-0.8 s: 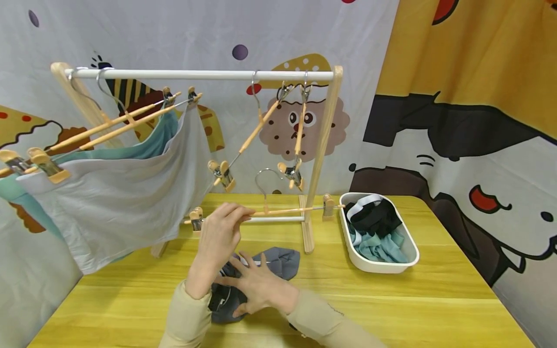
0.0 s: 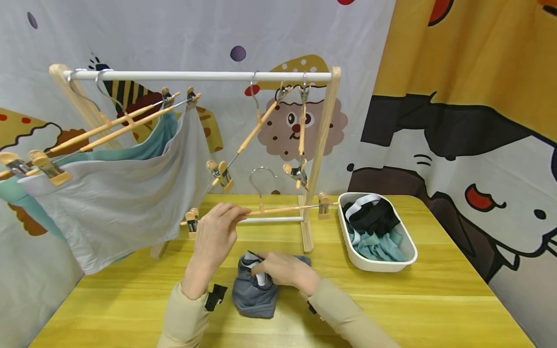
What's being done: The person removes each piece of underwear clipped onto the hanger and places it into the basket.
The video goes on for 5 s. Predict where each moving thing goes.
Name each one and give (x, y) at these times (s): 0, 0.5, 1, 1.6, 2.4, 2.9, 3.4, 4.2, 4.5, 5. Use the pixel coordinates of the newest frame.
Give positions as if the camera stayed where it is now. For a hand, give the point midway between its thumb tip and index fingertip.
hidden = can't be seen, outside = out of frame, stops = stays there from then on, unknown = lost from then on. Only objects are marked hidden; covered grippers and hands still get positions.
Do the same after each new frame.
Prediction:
dark gray underwear: (259, 288) (303, 247) (365, 202) (363, 224) (375, 222) stops
wooden clip hanger: (261, 211) (256, 210) (255, 209) (253, 209) (247, 208) (239, 205) (208, 184) (189, 126) (199, 119) (210, 111)
left hand: (247, 212) (241, 211) (240, 211) (239, 212) (233, 210) (225, 208) (191, 190) (166, 134) (181, 126) (191, 119)
right hand: (260, 275) (317, 236) (385, 204) (373, 221) (322, 177) (315, 176) stops

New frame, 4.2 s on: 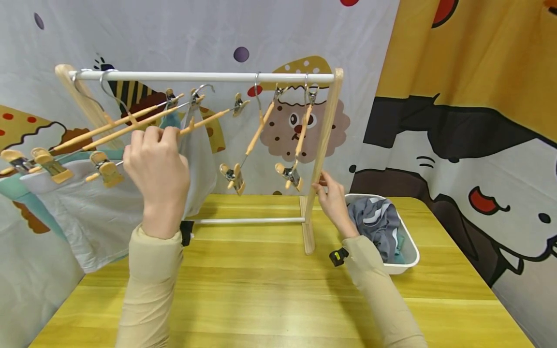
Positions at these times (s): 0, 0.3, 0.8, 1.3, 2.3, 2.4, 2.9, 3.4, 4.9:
wooden clip hanger: (191, 127) (202, 119) (213, 112) (211, 114) (222, 126) stops
light gray underwear: (113, 208) (113, 208) (113, 208) (113, 208) (113, 208) (113, 208) (113, 208) (113, 208) (164, 202)
left hand: (168, 134) (183, 127) (193, 120) (195, 121) (227, 143) (231, 147) (226, 162) (178, 147) (122, 124)

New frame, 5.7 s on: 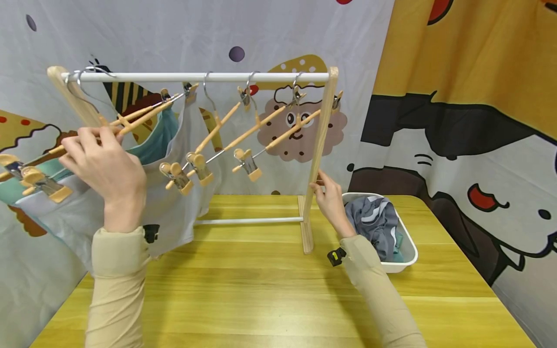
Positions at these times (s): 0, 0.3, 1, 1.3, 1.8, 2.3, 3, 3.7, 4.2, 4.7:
light gray underwear: (161, 211) (165, 218) (185, 230) (201, 235) (215, 241) (237, 248) (250, 253) (258, 262) (260, 264) (260, 268)
wooden clip hanger: (124, 130) (128, 144) (160, 172) (175, 183) (203, 188) (232, 196) (244, 202) (249, 205) stops
left hand: (111, 124) (116, 140) (149, 174) (161, 192) (193, 189) (221, 198) (235, 203) (239, 206) stops
right hand: (314, 175) (314, 175) (314, 175) (314, 175) (316, 174) (306, 176) (314, 186) (319, 193) stops

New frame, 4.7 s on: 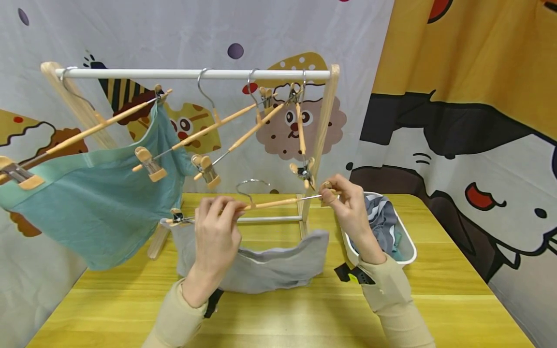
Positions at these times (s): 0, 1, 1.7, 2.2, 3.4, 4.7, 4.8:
light gray underwear: (261, 269) (240, 287) (236, 286) (232, 281) (232, 281) (231, 281) (236, 286)
wooden clip hanger: (253, 206) (260, 207) (269, 211) (276, 207) stops
left hand: (243, 206) (248, 208) (243, 205) (210, 207) (214, 215) stops
right hand: (324, 192) (290, 201) (293, 205) (301, 203) stops

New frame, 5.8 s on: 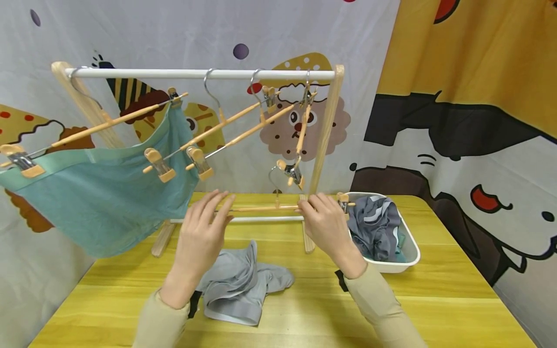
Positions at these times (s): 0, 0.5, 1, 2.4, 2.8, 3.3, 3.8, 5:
light gray underwear: (240, 284) (240, 284) (240, 284) (245, 279) (276, 258) (341, 222) (377, 215) (370, 226)
wooden clip hanger: (277, 208) (268, 212) (258, 215) (234, 211) (234, 211) (234, 211) (234, 210) (223, 207)
left hand: (233, 205) (251, 216) (241, 218) (219, 217) (219, 217) (218, 216) (218, 217) (208, 213)
right hand: (300, 206) (291, 208) (277, 210) (251, 275) (287, 252) (350, 218) (392, 213) (352, 203)

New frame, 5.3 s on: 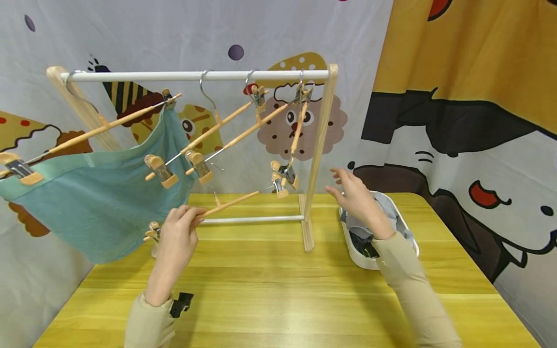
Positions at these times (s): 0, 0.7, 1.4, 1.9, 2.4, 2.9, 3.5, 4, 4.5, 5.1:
wooden clip hanger: (218, 208) (205, 204) (172, 193) (152, 174) (154, 146) (161, 128) (177, 118) (188, 115) (190, 121) (193, 128)
left hand: (204, 214) (188, 212) (153, 201) (135, 179) (131, 155) (139, 136) (160, 122) (169, 123) (171, 128) (176, 130)
right hand: (330, 179) (317, 167) stops

